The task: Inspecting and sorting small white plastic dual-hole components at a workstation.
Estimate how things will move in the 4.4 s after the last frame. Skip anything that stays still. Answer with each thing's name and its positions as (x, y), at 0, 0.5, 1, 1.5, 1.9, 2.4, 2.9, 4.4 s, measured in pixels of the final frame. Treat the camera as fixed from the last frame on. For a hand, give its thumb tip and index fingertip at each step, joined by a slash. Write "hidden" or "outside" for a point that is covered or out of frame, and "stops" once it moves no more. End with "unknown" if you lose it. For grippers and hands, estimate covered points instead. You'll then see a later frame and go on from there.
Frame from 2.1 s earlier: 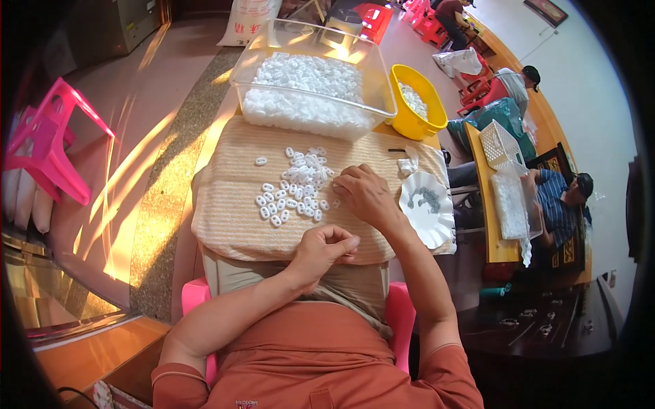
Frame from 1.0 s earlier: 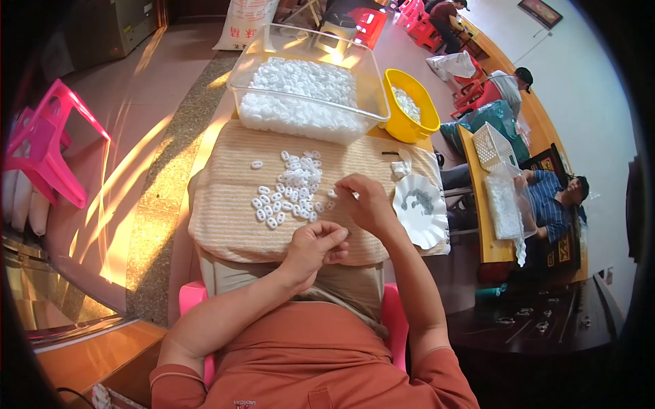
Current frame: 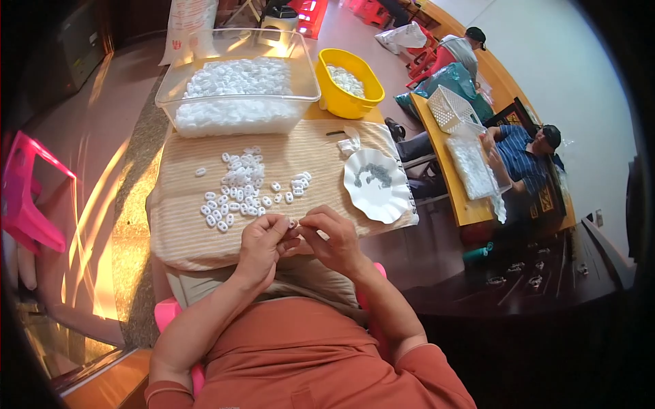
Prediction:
tiny metal spring: hidden hidden hidden hidden (344, 198) (299, 223) (299, 227) (299, 228)
right hand: (304, 230)/(306, 223) (384, 187)/(386, 180) (383, 184)/(381, 181) (373, 198)/(373, 195) (347, 202)/(346, 200) (305, 223)/(302, 222) stops

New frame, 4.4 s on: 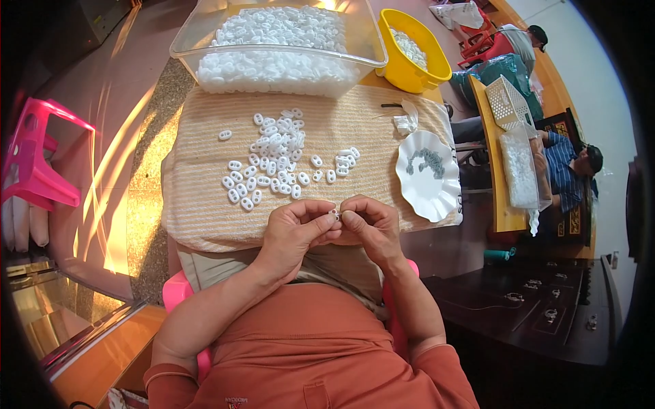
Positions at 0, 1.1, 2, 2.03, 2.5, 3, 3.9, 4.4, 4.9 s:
right hand: (345, 215)/(342, 212) (343, 218)/(339, 220) (346, 216)/(340, 212) (347, 215)/(340, 210) (355, 192)/(351, 185) (349, 182)/(349, 174) (345, 211)/(343, 207) (341, 215)/(339, 214) (354, 179)/(351, 171)

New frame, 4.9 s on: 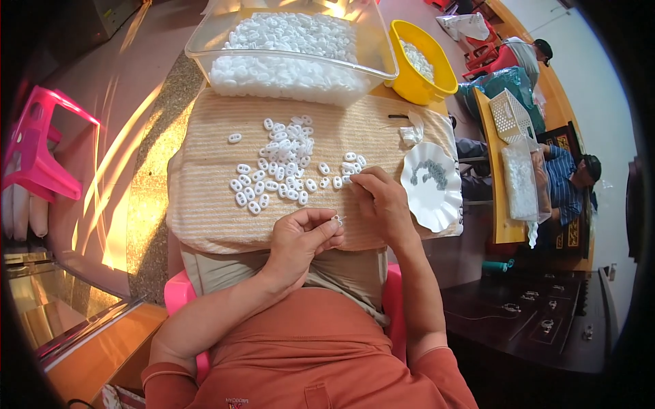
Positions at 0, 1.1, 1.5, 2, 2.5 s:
white oval dual-hole shell: (347, 180) (387, 208) (375, 206) (360, 204) (354, 210)
right hand: (359, 187)/(357, 179) (374, 199)/(372, 188) (371, 200)/(365, 190) (361, 212)/(357, 194) (357, 219)/(351, 197)

